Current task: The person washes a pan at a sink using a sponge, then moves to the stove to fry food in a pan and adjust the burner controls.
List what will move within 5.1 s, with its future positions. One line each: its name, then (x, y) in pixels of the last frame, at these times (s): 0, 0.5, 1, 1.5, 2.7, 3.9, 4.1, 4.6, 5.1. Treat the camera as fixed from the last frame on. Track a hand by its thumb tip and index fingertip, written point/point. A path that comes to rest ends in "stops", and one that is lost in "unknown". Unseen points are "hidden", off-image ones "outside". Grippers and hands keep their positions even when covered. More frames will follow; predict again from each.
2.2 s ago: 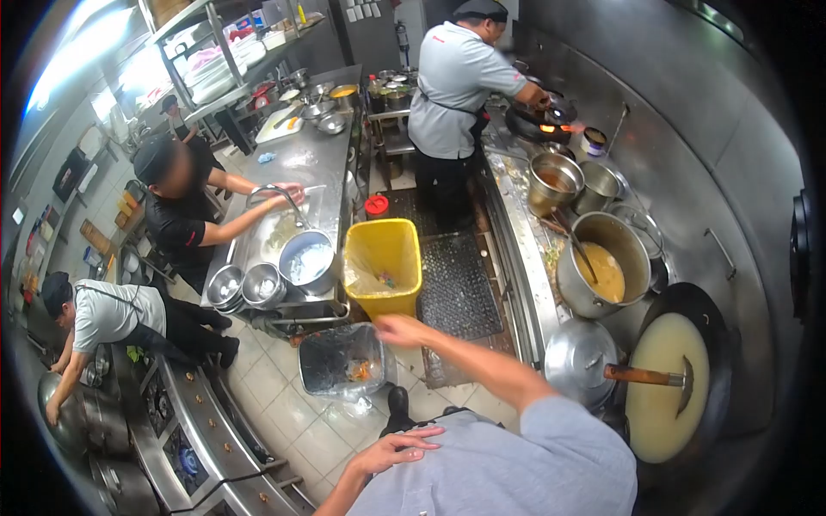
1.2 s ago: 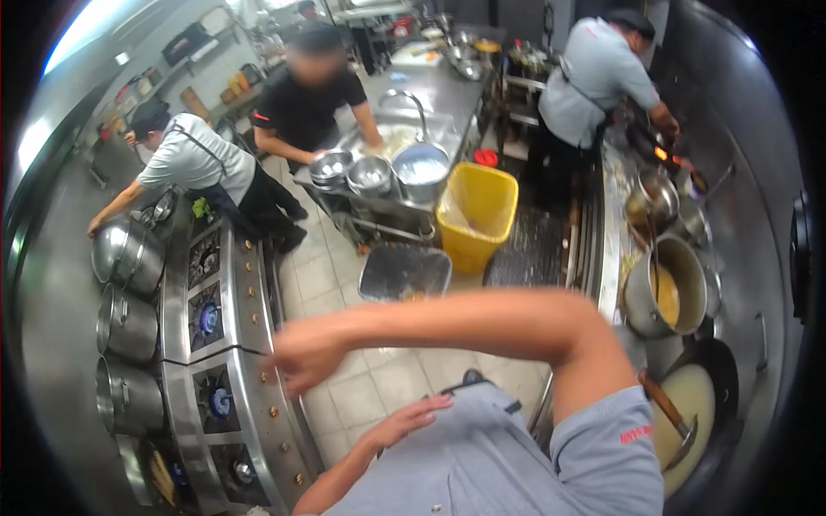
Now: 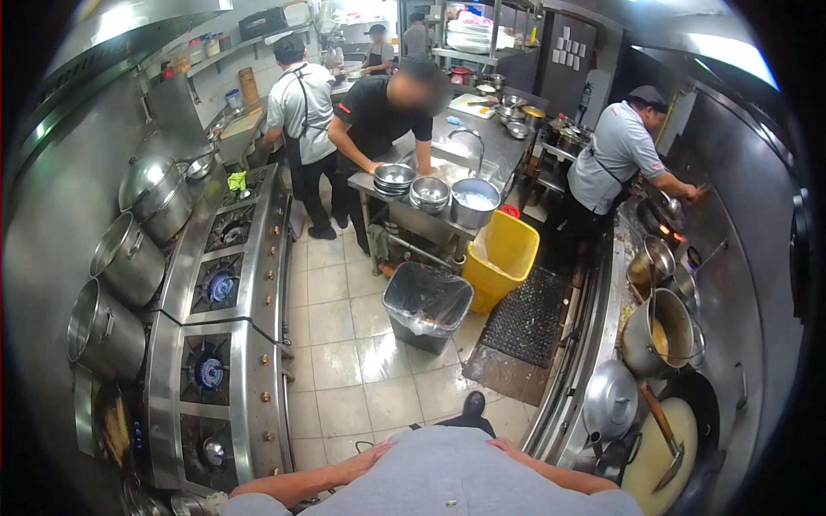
left hand: (386, 474)/(395, 447) (396, 482)/(401, 455) (393, 504)/(405, 465) (403, 496)/(414, 453) (391, 485)/(402, 458) unknown
right hand: (491, 469)/(483, 444) (492, 463)/(483, 441) (492, 463)/(485, 444) (493, 460)/(485, 442) (489, 463)/(483, 449) (507, 358)/(509, 334) (502, 288)/(516, 268) (498, 434)/(506, 430) (491, 399)/(494, 400)

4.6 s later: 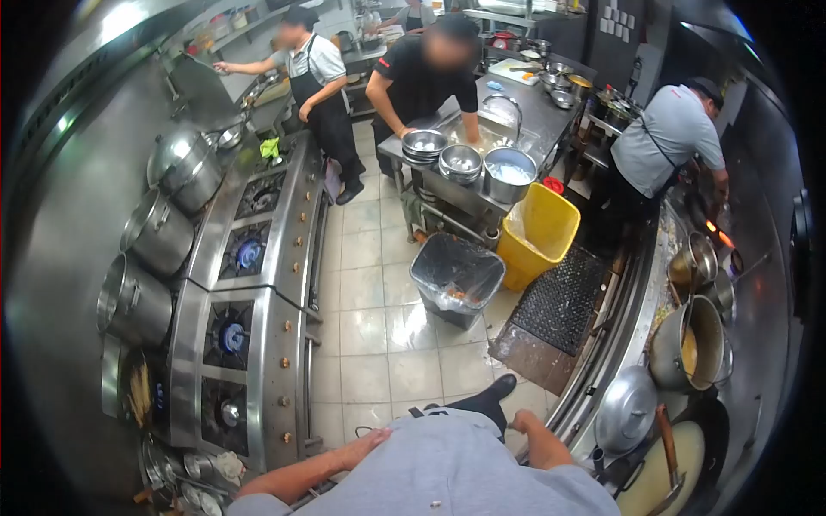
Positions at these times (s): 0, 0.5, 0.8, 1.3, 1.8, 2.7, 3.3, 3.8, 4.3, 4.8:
wooden-handled metal spatula: hidden hidden hidden (146, 434) (146, 434) (146, 434) (146, 434) (136, 421) (140, 419) (144, 405)
left hand: (384, 457)/(392, 434) (404, 464)/(413, 430) (451, 457)/(452, 414) (507, 331)/(486, 317) (396, 375)/(378, 379) (254, 420)/(251, 428) (255, 456)/(262, 465) (223, 473)/(226, 470) (212, 489)/(213, 483) (223, 508)/(225, 501)
right hand: (506, 428)/(515, 425) (503, 391)/(507, 391) (506, 352)/(507, 350) (546, 311)/(548, 313) (468, 299)/(467, 300) (309, 308)/(313, 311) (139, 422)/(149, 429) (141, 427)/(142, 428) (138, 427)/(140, 429) (140, 415)/(141, 416)

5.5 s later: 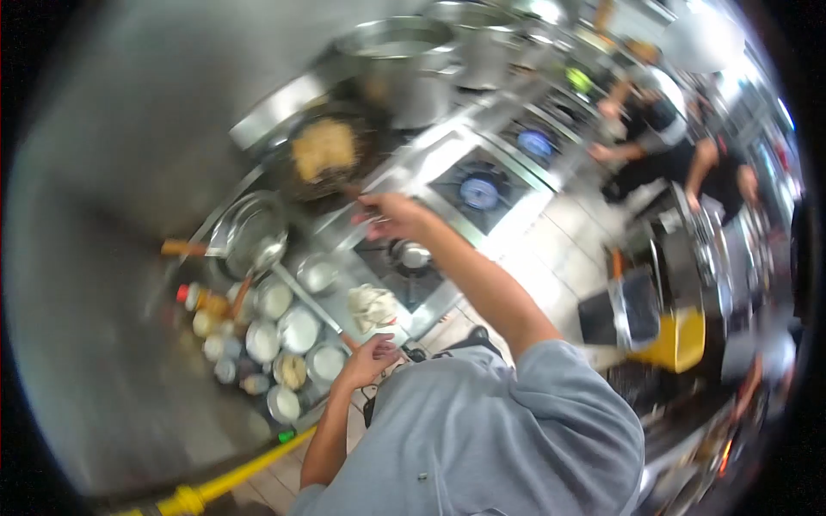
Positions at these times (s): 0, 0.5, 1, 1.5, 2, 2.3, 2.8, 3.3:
wooden-handled metal spatula: (346, 188) (329, 199) stops
left hand: (400, 357)/(394, 339) (488, 318)/(483, 309) (541, 283)/(528, 287) (536, 281)/(521, 286) (537, 278)/(523, 283) (532, 285)/(517, 288) (534, 283)/(521, 290) (538, 283)/(522, 286)
right hand: (365, 199)/(362, 205) (568, 213)/(560, 213) (563, 194)/(563, 193) (562, 187)/(555, 194) (562, 187)/(556, 193) (561, 186)/(555, 192) (560, 187)/(554, 194) (560, 205)/(554, 212)

